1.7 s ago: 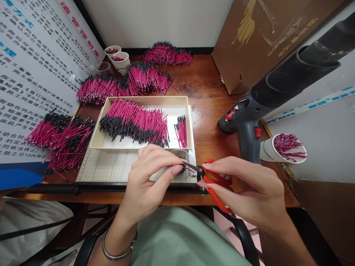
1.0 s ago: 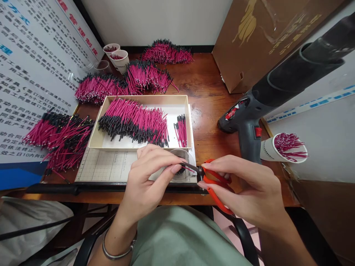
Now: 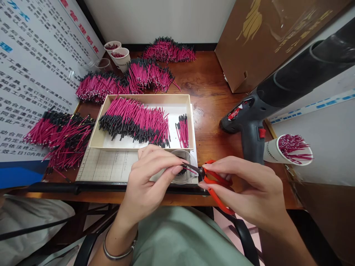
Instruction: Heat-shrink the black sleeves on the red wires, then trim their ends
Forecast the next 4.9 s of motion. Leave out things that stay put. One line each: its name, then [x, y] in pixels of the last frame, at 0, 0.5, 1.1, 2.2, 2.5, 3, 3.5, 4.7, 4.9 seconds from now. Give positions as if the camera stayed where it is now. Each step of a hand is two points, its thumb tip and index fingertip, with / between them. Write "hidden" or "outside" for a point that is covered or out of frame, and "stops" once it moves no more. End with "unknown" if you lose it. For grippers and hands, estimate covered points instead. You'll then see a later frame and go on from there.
left hand: [180, 164]/[187, 166] [178, 165]/[188, 166] [177, 165]/[185, 158] [180, 169]/[185, 171] [180, 169]/[185, 172] [179, 169]/[186, 172] [178, 169]/[187, 172] [105, 114]/[106, 110] [138, 140]/[144, 128]
right hand: [201, 180]/[205, 173] [203, 180]/[208, 172] [206, 180]/[210, 173] [202, 183]/[205, 178] [202, 184]/[205, 180] [207, 185]/[208, 181] [207, 182]/[207, 182] [210, 176]/[206, 171] [209, 176]/[205, 173]

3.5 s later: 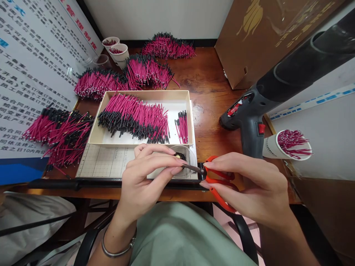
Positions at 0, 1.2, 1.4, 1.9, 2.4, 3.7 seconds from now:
orange-handled scissors: [212, 177] [212, 172] [212, 172] [219, 178] [225, 183] [221, 178]
red wire with black sleeve: hidden hidden hidden hidden [180, 130] [171, 146]
left hand: [178, 164]/[186, 166] [104, 110]/[105, 106] [137, 135]/[143, 122] [173, 154]/[177, 159] [181, 130]/[179, 131] [171, 143]/[173, 143]
right hand: [206, 176]/[206, 175] [209, 170]/[205, 165] [208, 170]/[204, 167] [213, 176]/[211, 174] [216, 182]/[219, 177] [211, 178]/[214, 172]

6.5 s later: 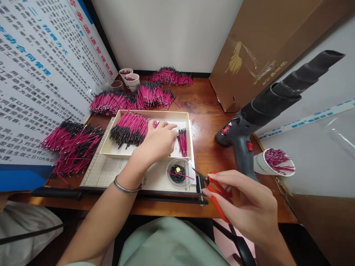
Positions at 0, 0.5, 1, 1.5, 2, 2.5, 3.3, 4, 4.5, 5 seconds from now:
orange-handled scissors: [214, 188] [213, 189] [212, 187] [207, 185] [206, 187] [206, 187] [207, 188] [207, 188] [207, 189] [209, 187]
red wire with black sleeve: hidden [180, 136] [180, 142] [174, 169] [169, 173] [173, 174] [174, 175] [174, 176] [173, 175] [175, 168]
left hand: [173, 136]/[175, 141] [175, 136]/[179, 137] [180, 143]/[179, 142] [183, 170]/[180, 172] [183, 174]/[181, 175] [184, 174]/[182, 176] [185, 175]/[184, 177] [184, 175]/[182, 179] [184, 176]/[182, 178] [177, 168]/[183, 166]
right hand: [207, 187]/[208, 181] [207, 187]/[207, 181] [206, 187]/[207, 180] [201, 185]/[200, 179] [200, 188]/[200, 184] [202, 188]/[199, 186] [202, 188]/[200, 185] [203, 188]/[202, 185] [202, 188]/[201, 184] [205, 187]/[205, 182]

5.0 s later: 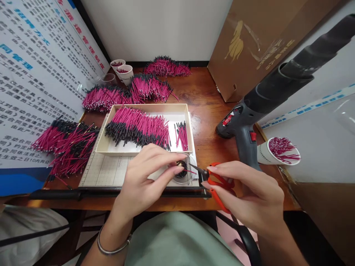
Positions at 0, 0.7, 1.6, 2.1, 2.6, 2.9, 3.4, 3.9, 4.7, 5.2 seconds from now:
orange-handled scissors: [213, 181] [213, 180] [213, 185] [214, 183] [215, 182] [220, 176] [212, 175] [212, 165] [212, 166] [210, 177]
red wire with black sleeve: hidden hidden hidden [176, 129] [183, 128] [170, 155] [177, 163] [182, 168] [179, 162] [170, 167]
left hand: [178, 163]/[184, 161] [120, 120]/[122, 118] [170, 125]/[171, 129] [170, 128]/[173, 136] [182, 130]/[182, 131] [183, 149]/[184, 154] [185, 157]/[189, 163] [190, 165]/[195, 162] [180, 161]/[186, 164] [177, 162]/[183, 160]
right hand: [208, 181]/[208, 176] [208, 180]/[207, 176] [209, 183]/[206, 181] [210, 182]/[206, 180] [211, 181]/[210, 176] [213, 177]/[213, 168] [207, 178]/[207, 168] [194, 170]/[204, 153] [197, 171]/[202, 157] [203, 179]/[199, 168]

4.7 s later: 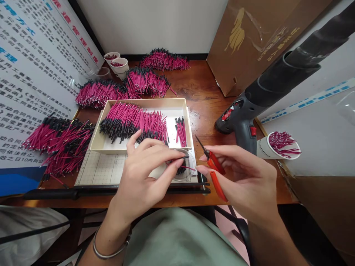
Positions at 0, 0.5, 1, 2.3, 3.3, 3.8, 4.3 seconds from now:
orange-handled scissors: [212, 163] [210, 174] [211, 176] [207, 176] [209, 181] stops
red wire with black sleeve: [177, 159] [169, 164] [177, 164] [182, 163] [184, 169] stops
left hand: [179, 157]/[184, 160] [175, 158]/[182, 157] [179, 161]/[186, 164] [182, 163]/[188, 164] [180, 168]/[189, 171] stops
right hand: [196, 168]/[201, 153] [202, 175]/[198, 165] [203, 176]/[200, 167] [200, 174]/[198, 168] [202, 178]/[198, 171] [204, 177]/[197, 171] [205, 176]/[198, 170]

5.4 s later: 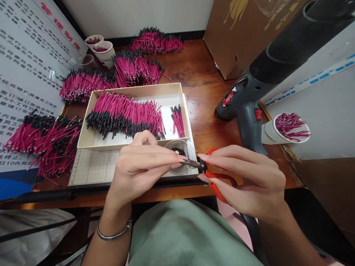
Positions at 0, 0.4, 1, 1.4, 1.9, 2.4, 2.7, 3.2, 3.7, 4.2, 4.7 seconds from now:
left hand: [178, 160]/[192, 160] [178, 159]/[188, 160] [179, 156]/[184, 158] [177, 156]/[184, 157] [177, 155]/[183, 159] [178, 156]/[184, 160] [179, 155]/[187, 159] [178, 155]/[185, 159] [178, 154]/[182, 158] stops

